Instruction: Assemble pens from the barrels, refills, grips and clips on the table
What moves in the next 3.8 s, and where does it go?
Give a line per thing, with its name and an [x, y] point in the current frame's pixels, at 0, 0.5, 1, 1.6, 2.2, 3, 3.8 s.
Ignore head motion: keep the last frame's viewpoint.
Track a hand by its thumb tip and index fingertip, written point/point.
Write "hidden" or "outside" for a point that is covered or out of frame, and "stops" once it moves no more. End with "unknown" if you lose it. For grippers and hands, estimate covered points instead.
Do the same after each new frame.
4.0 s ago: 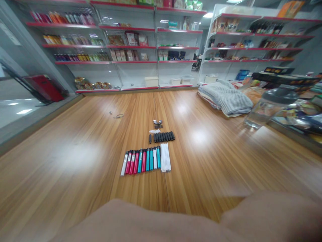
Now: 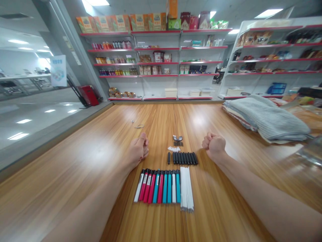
left hand: [145, 134]/[146, 145] [183, 173]/[182, 168] outside [145, 169]/[133, 171] [137, 173]/[130, 170] [136, 177]/[127, 177] [142, 178]/[134, 178]

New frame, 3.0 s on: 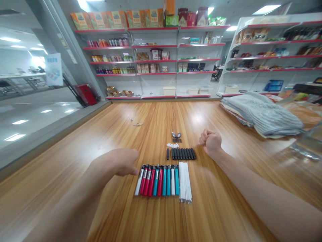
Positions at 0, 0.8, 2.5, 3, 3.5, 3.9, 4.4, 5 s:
white pen barrel: [139, 182] [138, 182] [155, 135] [152, 133] [151, 137] [159, 140] [164, 143] [163, 143]
left hand: [136, 173]/[127, 173] [142, 174]/[134, 174] [153, 136]/[150, 139] [152, 135]/[155, 135] [151, 133]/[153, 135] [163, 141]/[163, 142] [167, 145]/[170, 143] [166, 144]/[163, 147]
right hand: [205, 140]/[208, 139] [205, 139]/[208, 138] [200, 138]/[199, 137] [194, 131]/[194, 135] [191, 129]/[190, 134] [190, 130]/[188, 135] stops

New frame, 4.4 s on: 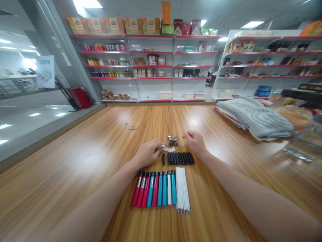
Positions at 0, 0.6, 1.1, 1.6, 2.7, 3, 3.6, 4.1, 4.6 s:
white pen barrel: [159, 147] [159, 146] [158, 146] [157, 146] [161, 138] [160, 139] hidden hidden hidden
left hand: [163, 149]/[166, 147] [162, 148]/[159, 151] [160, 147]/[158, 150] [157, 148]/[157, 150] [171, 139]/[168, 143] [168, 141]/[166, 145] [165, 147]/[168, 143] [164, 149]/[164, 149] [161, 147]/[162, 146]
right hand: [185, 133]/[183, 139] [184, 134]/[183, 139] [181, 137]/[182, 143] [181, 137]/[183, 144] [168, 147]/[171, 144] [169, 147]/[170, 145] [171, 146]/[170, 145] [168, 147]/[170, 147] [187, 178]/[197, 177]

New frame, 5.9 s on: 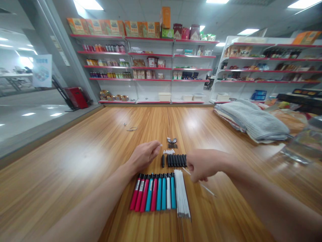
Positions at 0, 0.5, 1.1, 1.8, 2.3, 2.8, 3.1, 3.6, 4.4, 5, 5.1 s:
white ink refill: [199, 183] [182, 163] [167, 145] [165, 147] [166, 149] [166, 145] [167, 145] [168, 148] [167, 148] [164, 144] [164, 144]
left hand: [159, 148]/[160, 149] [159, 149]/[160, 148] [159, 150]/[160, 151] [161, 151]/[161, 152] [164, 152]/[164, 152] [159, 148]/[159, 150] [159, 148]/[158, 149] [164, 152]/[162, 151] [163, 152]/[163, 152] [161, 149]/[158, 150] [160, 148]/[158, 150]
right hand: [196, 180]/[199, 180] [183, 141]/[183, 143] [175, 147]/[169, 145] [171, 151]/[168, 148] [173, 152]/[168, 150] [176, 145]/[173, 142] [179, 144]/[176, 145] [174, 148]/[172, 147] [173, 149]/[172, 149] [182, 142]/[180, 143] [182, 143]/[180, 143]

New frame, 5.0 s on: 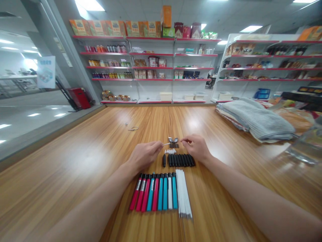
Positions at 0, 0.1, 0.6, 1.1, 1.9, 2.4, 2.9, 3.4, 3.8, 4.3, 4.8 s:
small metal spring: hidden hidden [176, 145] [177, 142] [172, 147] [169, 146] stops
right hand: [183, 142]/[181, 142] [183, 142]/[181, 143] [178, 146]/[181, 146] [180, 144]/[181, 144] [176, 147]/[174, 148] [172, 150]/[170, 151] [185, 137]/[182, 137] [185, 140]/[182, 139] [188, 152]/[183, 145] [190, 154]/[184, 148] [191, 150]/[190, 152]

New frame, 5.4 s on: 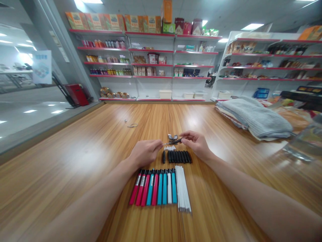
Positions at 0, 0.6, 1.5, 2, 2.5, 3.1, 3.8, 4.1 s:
black pen grip: [177, 141] [175, 142] [168, 146] stops
left hand: [162, 146]/[159, 149] [162, 146]/[160, 149] [164, 149]/[164, 147] stops
right hand: [182, 140]/[181, 137] [181, 141]/[179, 139] [175, 146]/[172, 143] [174, 146]/[171, 144] [172, 147]/[172, 146] [173, 148]/[171, 145] [172, 149]/[173, 147] [171, 148]/[175, 151]

